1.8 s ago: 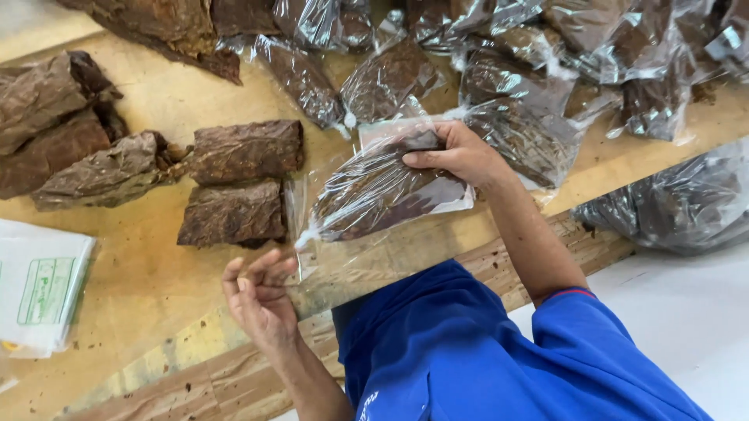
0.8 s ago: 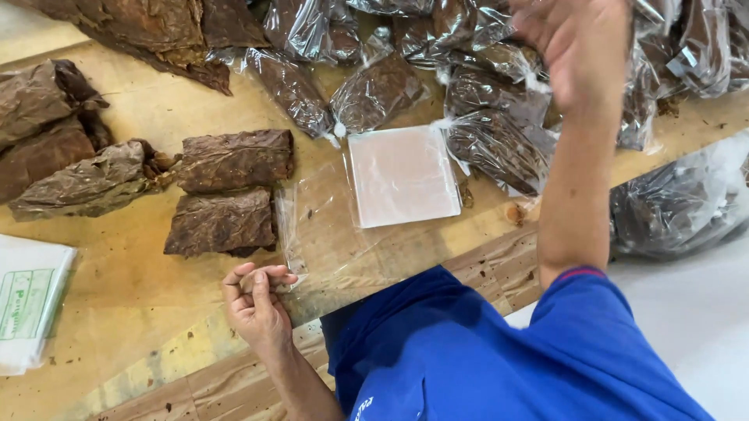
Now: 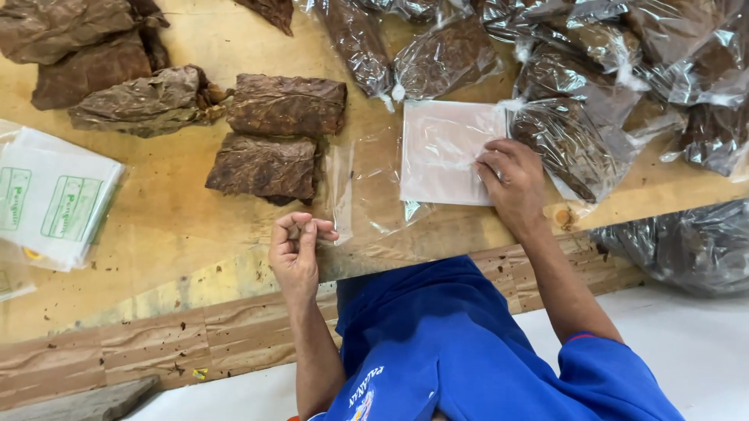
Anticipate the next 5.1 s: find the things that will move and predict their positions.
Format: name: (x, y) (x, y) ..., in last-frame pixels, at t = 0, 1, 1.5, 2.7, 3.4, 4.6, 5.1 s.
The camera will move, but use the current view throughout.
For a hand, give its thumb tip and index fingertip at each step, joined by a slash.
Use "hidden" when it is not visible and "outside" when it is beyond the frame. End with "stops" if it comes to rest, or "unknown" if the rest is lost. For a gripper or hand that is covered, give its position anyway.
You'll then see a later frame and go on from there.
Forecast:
clear plastic bag: (380, 184) (492, 139) (469, 169) (460, 138) (443, 176) (433, 198) (474, 160)
folded brown tobacco leaf bundle: (287, 105) (287, 105) (287, 105) (287, 105) (287, 105) (287, 105) (301, 110)
left hand: (308, 223)/(305, 217) (386, 169)/(384, 162) (330, 167)/(331, 161) (324, 161)/(328, 155) (423, 203)/(403, 164) (382, 195)/(389, 192) (289, 105)/(305, 68)
right hand: (475, 163)/(478, 159) (555, 129)/(588, 119) unknown

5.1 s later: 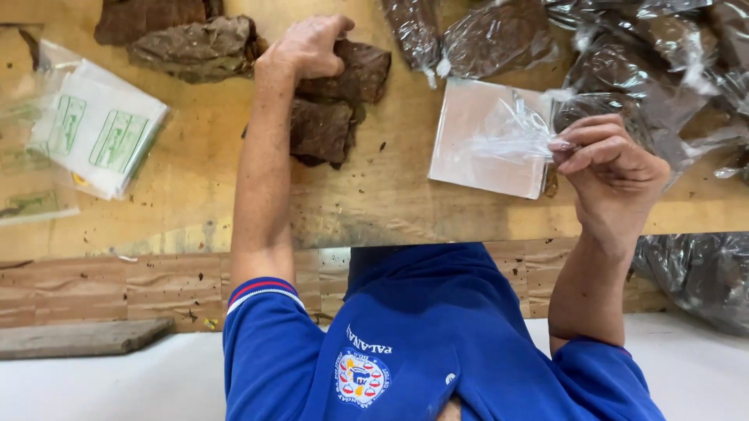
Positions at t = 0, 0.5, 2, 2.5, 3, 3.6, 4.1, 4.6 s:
clear plastic bag: (515, 140) (544, 95) (442, 94) (430, 105) (442, 119) (448, 120) (459, 143) (477, 139)
folded brown tobacco leaf bundle: (343, 71) (308, 26) (421, 178) (401, 174) (393, 180) (421, 201) (444, 199) (457, 195)
left hand: (332, 63)/(353, 27) (300, 23)/outside (419, 178)/(403, 116) (391, 169)/(386, 141) (385, 170)/(384, 163) (415, 201)/(412, 181) (440, 192)/(434, 163) (423, 165)/(417, 149)
right hand: (553, 152)/(566, 168) (570, 107)/(591, 64) (482, 132)/(481, 120) (468, 165)/(476, 163) (445, 156)/(459, 146) (459, 163)/(473, 164) (482, 225)/(488, 211) (475, 206)/(501, 206)

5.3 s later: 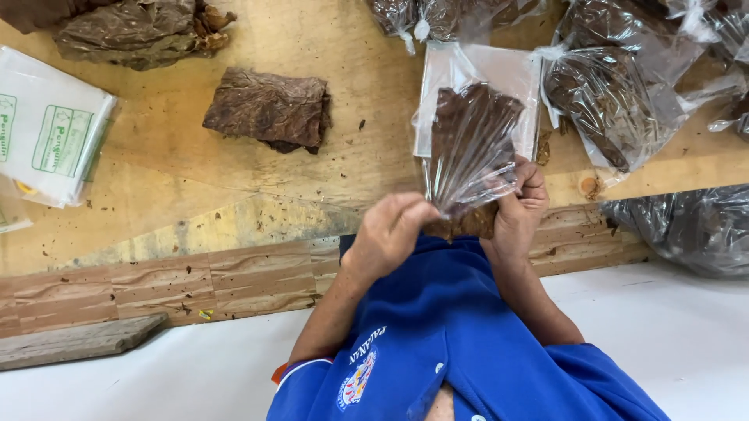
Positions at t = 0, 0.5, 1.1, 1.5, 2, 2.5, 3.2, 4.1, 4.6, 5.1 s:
clear plastic bag: (468, 134) (455, 111) (414, 145) (416, 156) (384, 153) (380, 155) (394, 150) (394, 143) (383, 139) (376, 141)
folded brown tobacco leaf bundle: (473, 158) (452, 129) (417, 116) (430, 134) (406, 141) (403, 138) (419, 134) (419, 132) (409, 128) (411, 129)
left hand: (432, 212)/(436, 208) (438, 205)/(437, 203) (420, 174)/(425, 171) (430, 167)/(410, 163) (378, 153)/(352, 128) (377, 170)/(364, 148) (363, 177)/(392, 171) (361, 156)/(380, 127) (354, 158)/(361, 144) (410, 150)/(394, 102)
right hand: (484, 171)/(514, 194) (454, 184)/(481, 196) (410, 274)/(431, 268) (454, 205)/(462, 188) (401, 157)/(392, 110) (448, 128)/(442, 90) (462, 121)/(467, 81) (464, 135)/(467, 108) (452, 150)/(466, 93) (401, 179)/(406, 99)

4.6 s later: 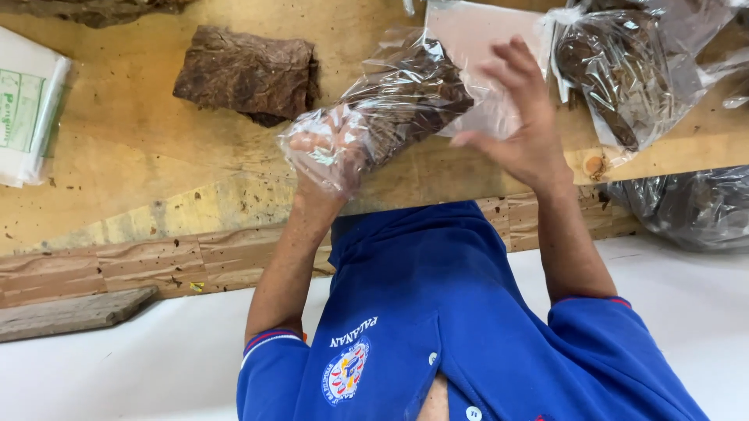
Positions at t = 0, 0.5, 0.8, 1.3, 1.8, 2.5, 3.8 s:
clear plastic bag: (380, 117) (373, 120) (374, 122) (350, 150) (428, 96) (479, 104) (444, 84)
folded brown tobacco leaf bundle: (410, 105) (412, 108) (408, 107) (396, 125) (408, 125) (444, 135) (420, 92)
left hand: (348, 138)/(356, 123) (410, 130)/(393, 76) (387, 151)/(373, 97) (274, 217)/(211, 170) (404, 147)/(374, 98) (502, 176)/(475, 92) (473, 133)/(468, 46)
right hand: (458, 132)/(476, 68) (400, 163)/(408, 73) (407, 159)/(411, 72) (375, 156)/(379, 96) (442, 114)/(453, 77) (459, 119)/(477, 107) (513, 40)/(493, 38)

